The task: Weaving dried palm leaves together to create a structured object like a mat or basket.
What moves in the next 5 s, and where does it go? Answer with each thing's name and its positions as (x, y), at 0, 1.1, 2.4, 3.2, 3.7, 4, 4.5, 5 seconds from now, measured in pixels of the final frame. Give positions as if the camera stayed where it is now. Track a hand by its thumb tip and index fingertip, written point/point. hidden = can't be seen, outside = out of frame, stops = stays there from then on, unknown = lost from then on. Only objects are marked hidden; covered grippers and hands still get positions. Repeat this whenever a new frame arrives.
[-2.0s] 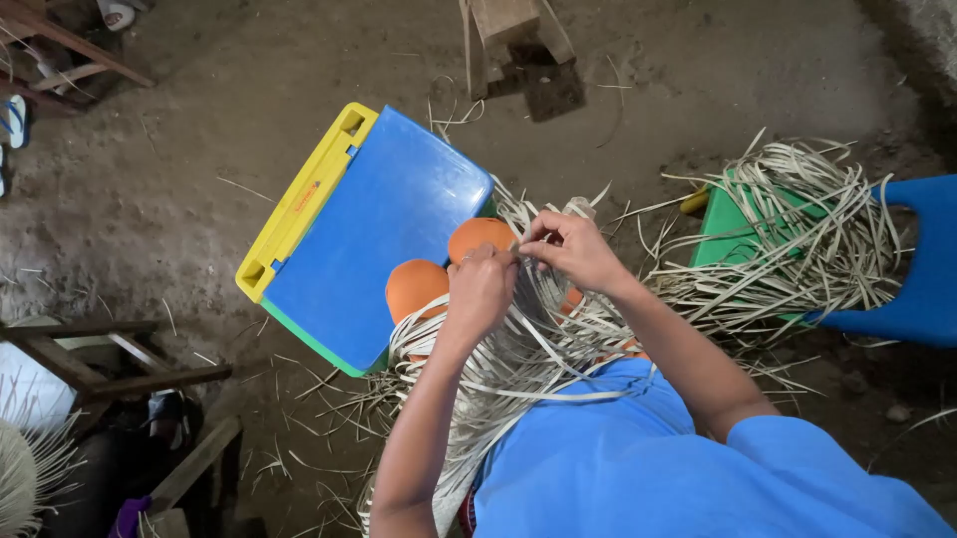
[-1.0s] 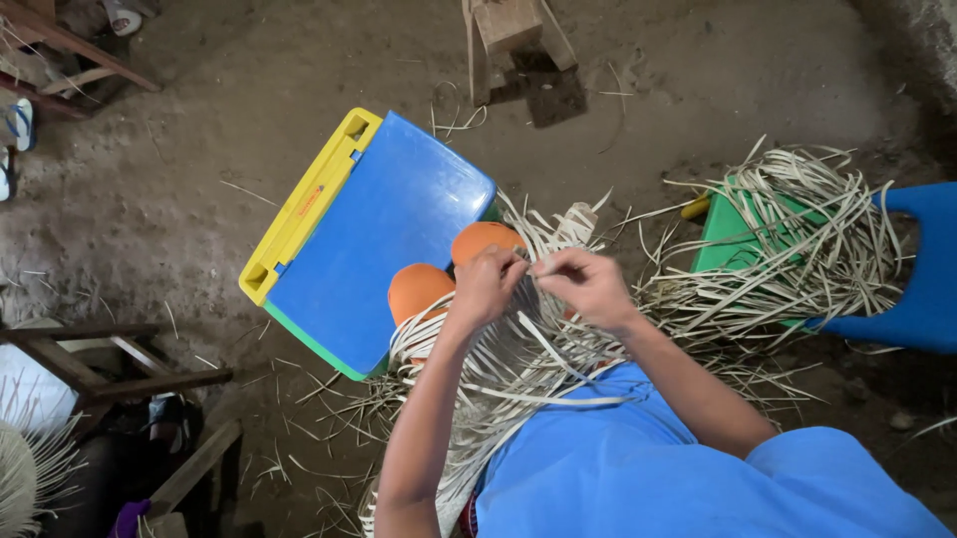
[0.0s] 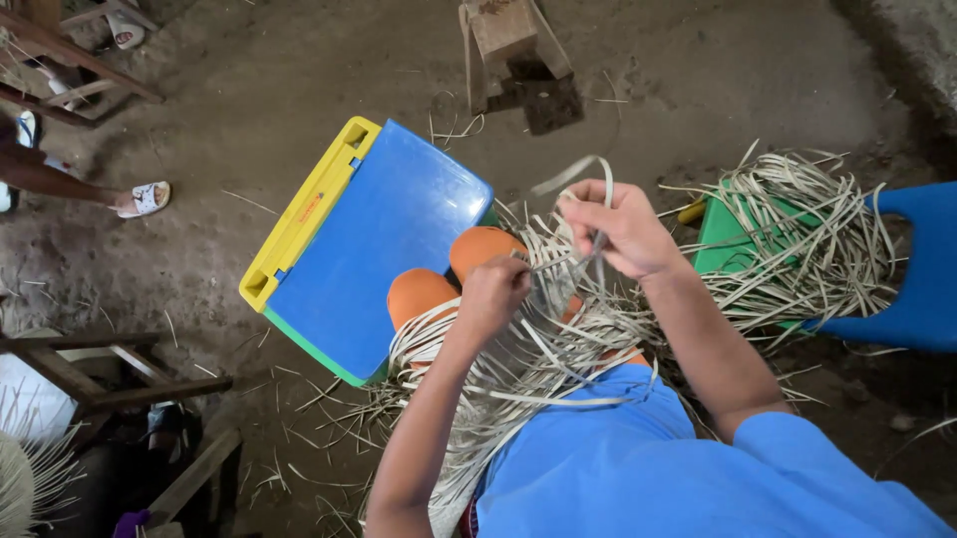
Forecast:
right hand: (564, 205)/(562, 204) (543, 291)/(548, 283) (552, 254)/(561, 262) (550, 296)/(552, 293) (556, 293)/(557, 288) (551, 293)/(554, 298) (562, 260)/(559, 273) (544, 261)/(549, 261)

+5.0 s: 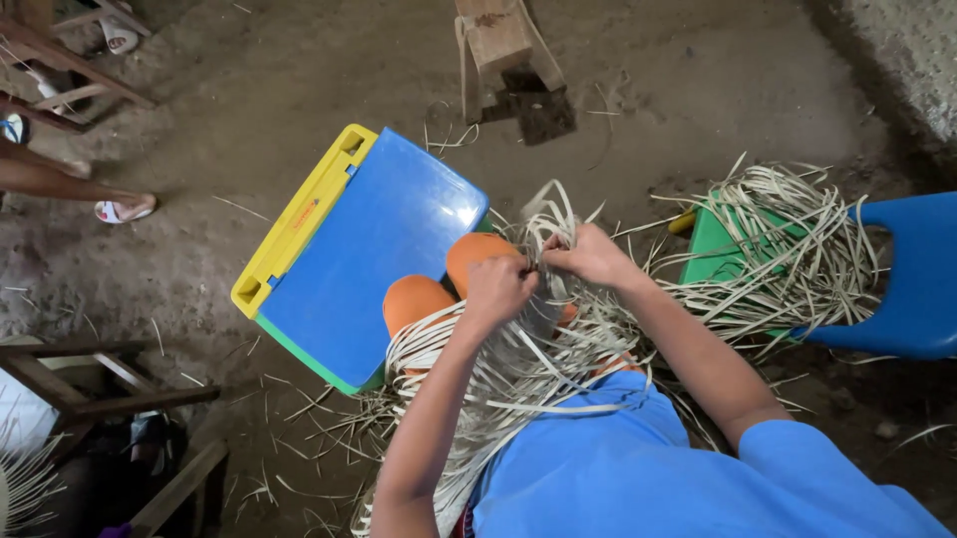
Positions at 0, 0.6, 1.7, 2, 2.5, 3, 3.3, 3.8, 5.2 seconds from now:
left hand: (536, 274)/(520, 285) (542, 269)/(529, 281) (545, 271)/(534, 282) (544, 272)/(535, 282) (542, 283)/(535, 285) (544, 276)/(528, 286) (540, 271)/(532, 285) (547, 267)/(542, 278) (552, 275)/(536, 277)
right hand: (539, 264)/(544, 265) (554, 294)/(555, 283) (553, 283)/(557, 297) (556, 284)/(560, 292) (578, 243)/(582, 228) (556, 256)/(554, 251) (568, 294)/(567, 293) (587, 276)/(591, 270) (568, 255)/(579, 267)

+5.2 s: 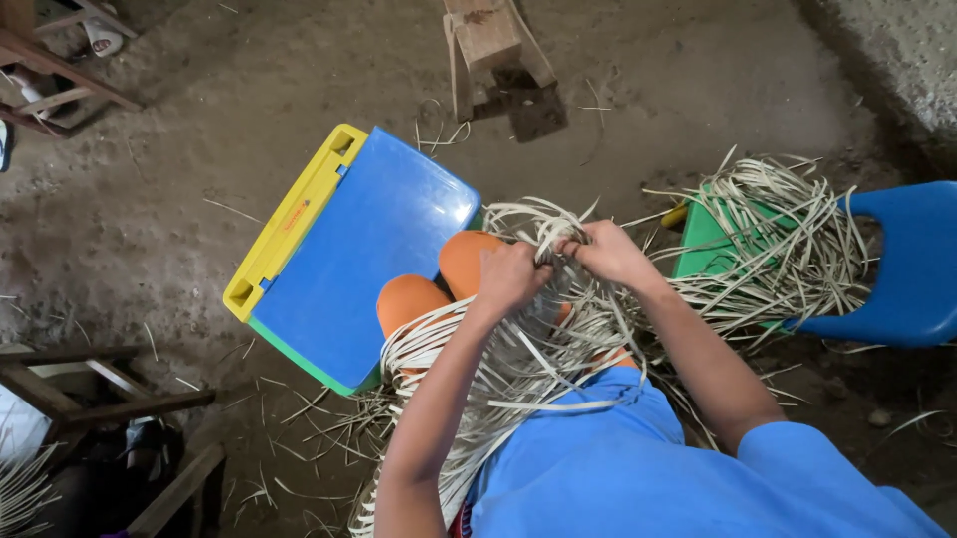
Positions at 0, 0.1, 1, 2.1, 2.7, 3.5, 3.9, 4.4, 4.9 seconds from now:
left hand: (546, 271)/(529, 274) (548, 272)/(532, 274) (550, 259)/(541, 266) (551, 273)/(539, 272) (550, 263)/(535, 270) (549, 264)/(544, 266) (609, 256)/(603, 248) (590, 259)/(606, 253) (544, 224)/(561, 222)
right hand: (561, 251)/(572, 263) (553, 256)/(564, 265) (574, 282)/(579, 267) (570, 250)/(573, 239) (575, 260)/(577, 259) (600, 278)/(621, 245) (601, 270)/(612, 247) (615, 288)/(695, 229) (623, 296)/(627, 300)

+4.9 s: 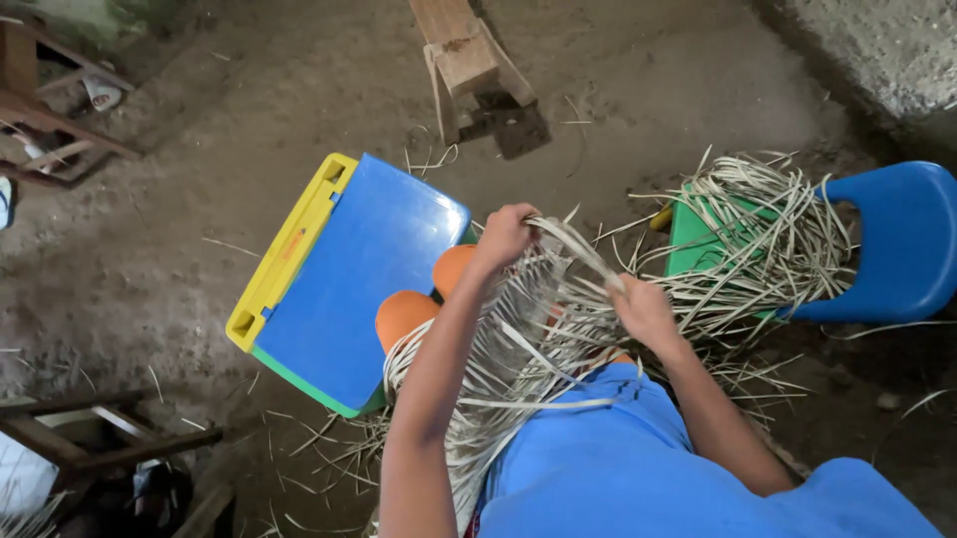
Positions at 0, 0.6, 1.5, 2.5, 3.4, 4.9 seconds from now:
left hand: (527, 231)/(544, 228) (508, 177)/(510, 188) (397, 113)/(400, 88) (390, 96)/(305, 63) (538, 266)/(542, 262) unknown
right hand: (612, 296)/(617, 299) (630, 283)/(640, 287) (645, 304)/(656, 318) (593, 328)/(594, 293) (563, 259)/(554, 259) (560, 255)/(558, 256)

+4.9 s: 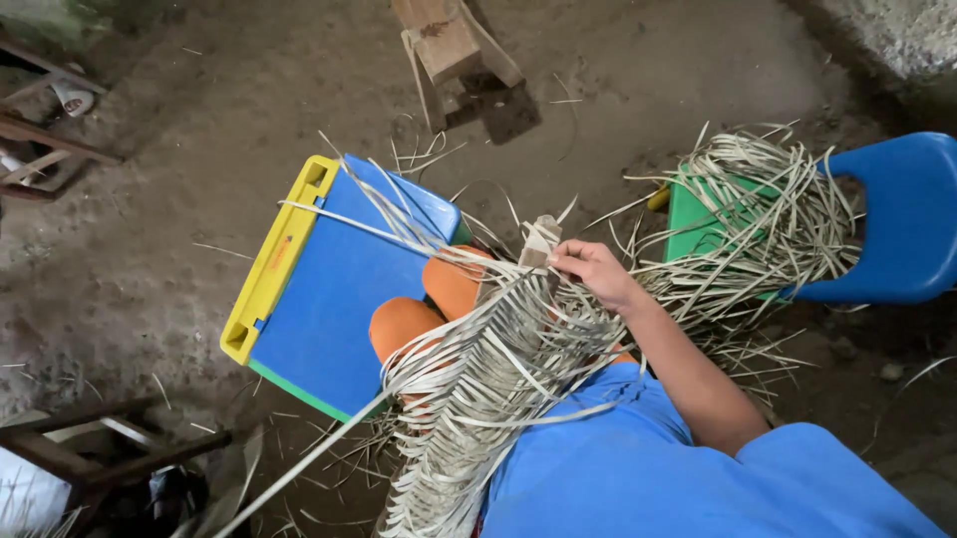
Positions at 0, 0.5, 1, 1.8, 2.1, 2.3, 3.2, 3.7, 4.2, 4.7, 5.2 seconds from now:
partly woven palm leaf mat: (484, 378) (488, 381) (495, 370) stops
right hand: (550, 258)/(549, 259) (550, 262)/(551, 260) (551, 258)/(551, 259) (541, 267)/(541, 273) (533, 262)/(537, 265) (533, 261)/(537, 261) (534, 258)/(537, 255) (549, 266)/(547, 282) unknown

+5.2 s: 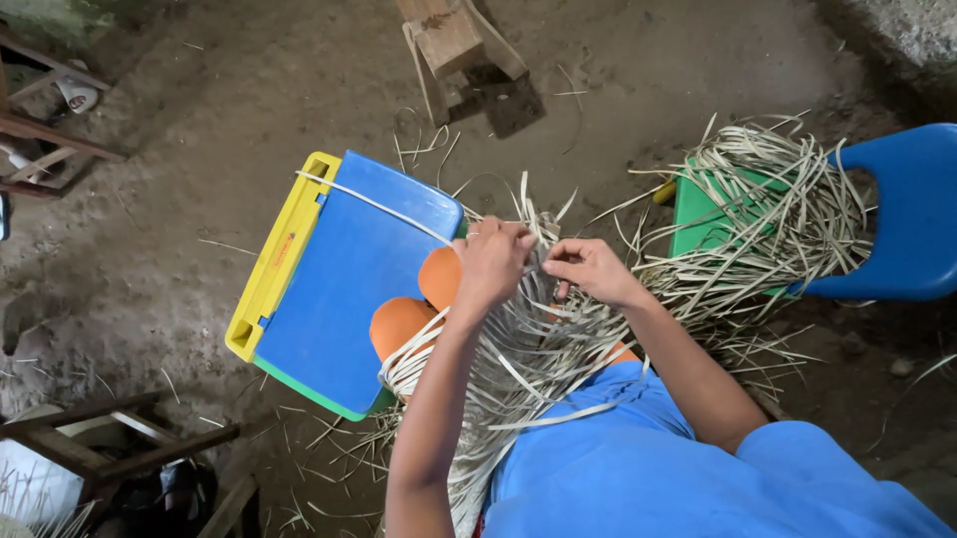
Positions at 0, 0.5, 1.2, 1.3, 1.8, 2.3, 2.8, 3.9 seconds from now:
left hand: (532, 240)/(528, 238) (539, 231)/(533, 236) (534, 274)/(522, 272) (539, 275)/(526, 276) (517, 281)/(514, 285) (512, 279)/(516, 277) (510, 283)/(515, 283) (510, 274)/(513, 274)
right hand: (545, 269)/(544, 266) (548, 265)/(545, 265) (549, 269)/(545, 268) (546, 268)/(543, 271) (528, 274)/(539, 265) (525, 271)/(537, 261) (529, 267)/(546, 242) (527, 295)/(539, 298)

